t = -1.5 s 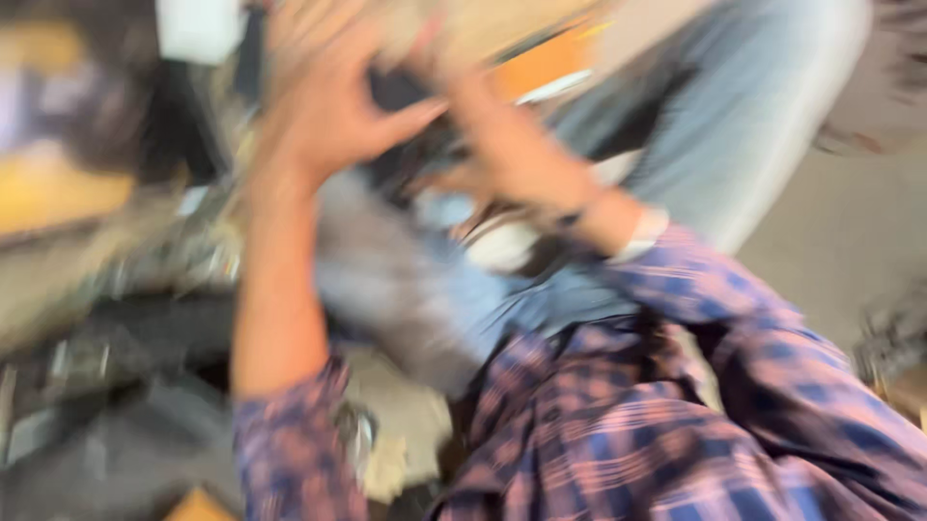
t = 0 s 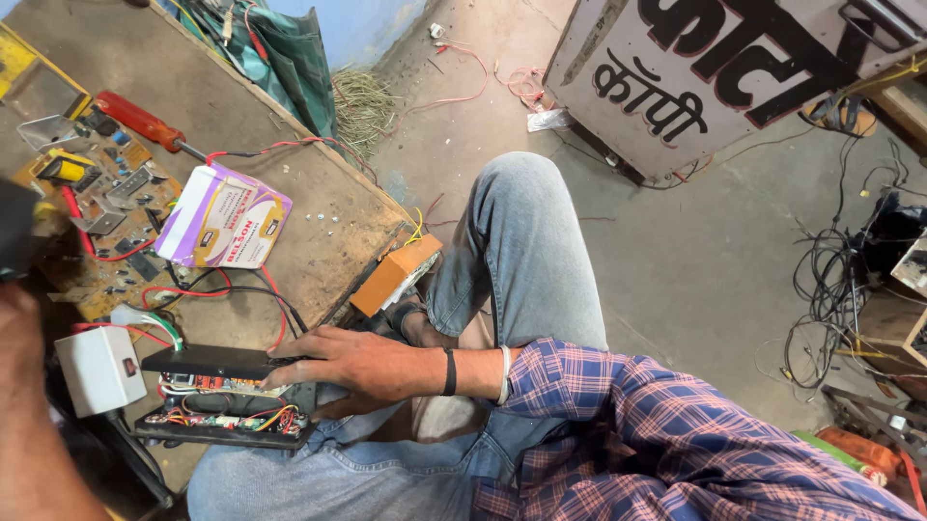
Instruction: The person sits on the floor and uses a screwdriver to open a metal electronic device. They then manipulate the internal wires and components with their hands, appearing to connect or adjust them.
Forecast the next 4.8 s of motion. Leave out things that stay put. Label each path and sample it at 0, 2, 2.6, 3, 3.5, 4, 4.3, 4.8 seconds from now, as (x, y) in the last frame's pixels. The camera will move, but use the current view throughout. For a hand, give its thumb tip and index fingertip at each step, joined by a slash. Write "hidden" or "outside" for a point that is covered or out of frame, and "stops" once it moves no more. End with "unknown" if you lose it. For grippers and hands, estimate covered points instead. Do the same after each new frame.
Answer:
open black metal audio amplifier with knobs and attached wires: (225, 395) (294, 378) (298, 396) (283, 410) (299, 390) (304, 377) (325, 358) (329, 367)
right hand: (320, 420)/(269, 384) (344, 368)/(309, 345) (385, 354)/(347, 342) (391, 372)/(361, 374) (396, 364)/(375, 376) (395, 354)/(373, 334) (401, 329)/(386, 304) (402, 379)/(379, 316)

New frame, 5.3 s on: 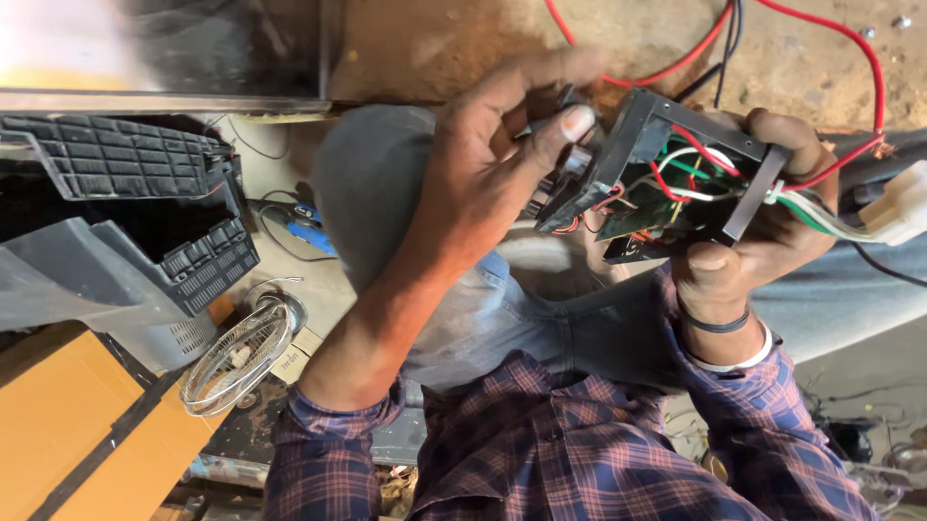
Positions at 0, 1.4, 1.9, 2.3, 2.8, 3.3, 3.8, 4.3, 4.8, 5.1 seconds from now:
open black metal audio amplifier with knobs and attached wires: (669, 177) (670, 172) (654, 171) (652, 149) (619, 133) (618, 137) (635, 159) (614, 188) (598, 192) (591, 189)
left hand: (580, 121)/(583, 67) (627, 178)/(555, 54) (631, 177)/(554, 61) (635, 185)/(576, 63) (596, 135)/(518, 34) (620, 162)/(558, 49) (647, 167)/(596, 71) (652, 136)/(623, 113) (572, 79)/(566, 108) (529, 96)/(524, 124)
right hand: (695, 255)/(769, 125) (674, 271)/(772, 146) (676, 269)/(755, 137) (772, 210)/(741, 102) (740, 183)/(785, 122) (634, 135)/(672, 116) (676, 120)/(684, 123) (660, 130)/(676, 115) (661, 121)/(683, 97) (708, 145)/(729, 124)

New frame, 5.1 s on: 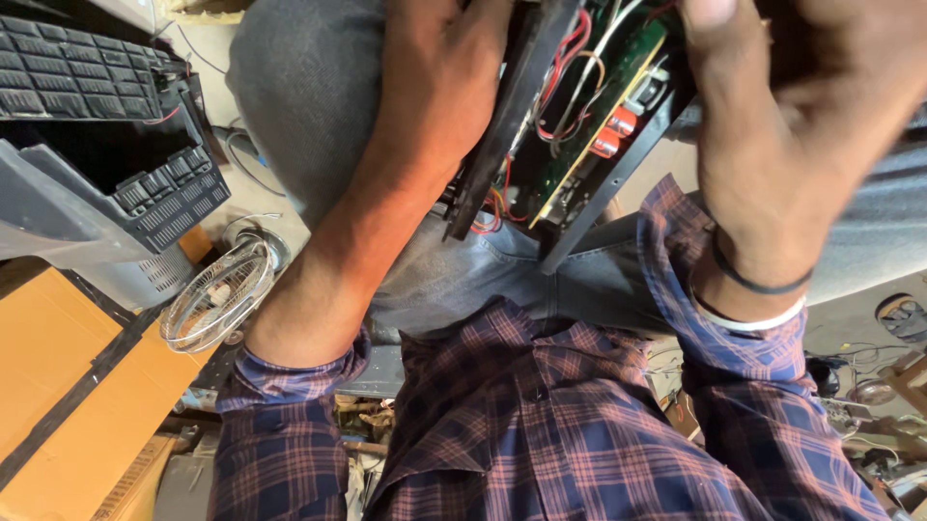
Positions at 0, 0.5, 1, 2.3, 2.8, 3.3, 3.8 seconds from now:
open black metal audio amplifier with knobs and attached wires: (577, 116) (590, 96) (613, 67) (586, 66) (585, 82) (578, 78) (575, 66)
left hand: outside/(501, 31) outside/(504, 27) outside/(524, 14) outside outside outside outside
right hand: (717, 60)/(746, 33) (588, 200)/(747, 64) (632, 147)/outside (667, 139)/outside (754, 73)/outside (851, 19)/outside outside

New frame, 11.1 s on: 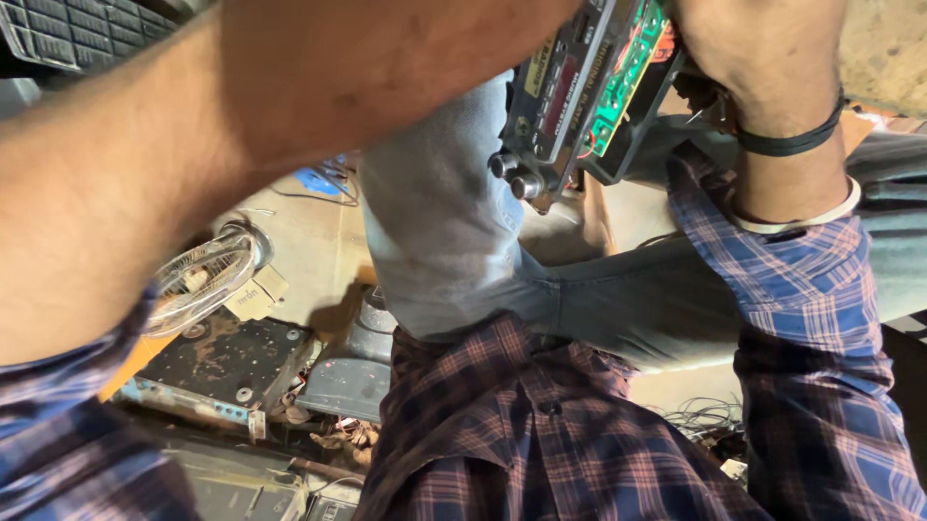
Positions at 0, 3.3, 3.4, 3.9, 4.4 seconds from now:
open black metal audio amplifier with knobs and attached wires: (594, 87) hidden hidden (578, 36) (578, 36)

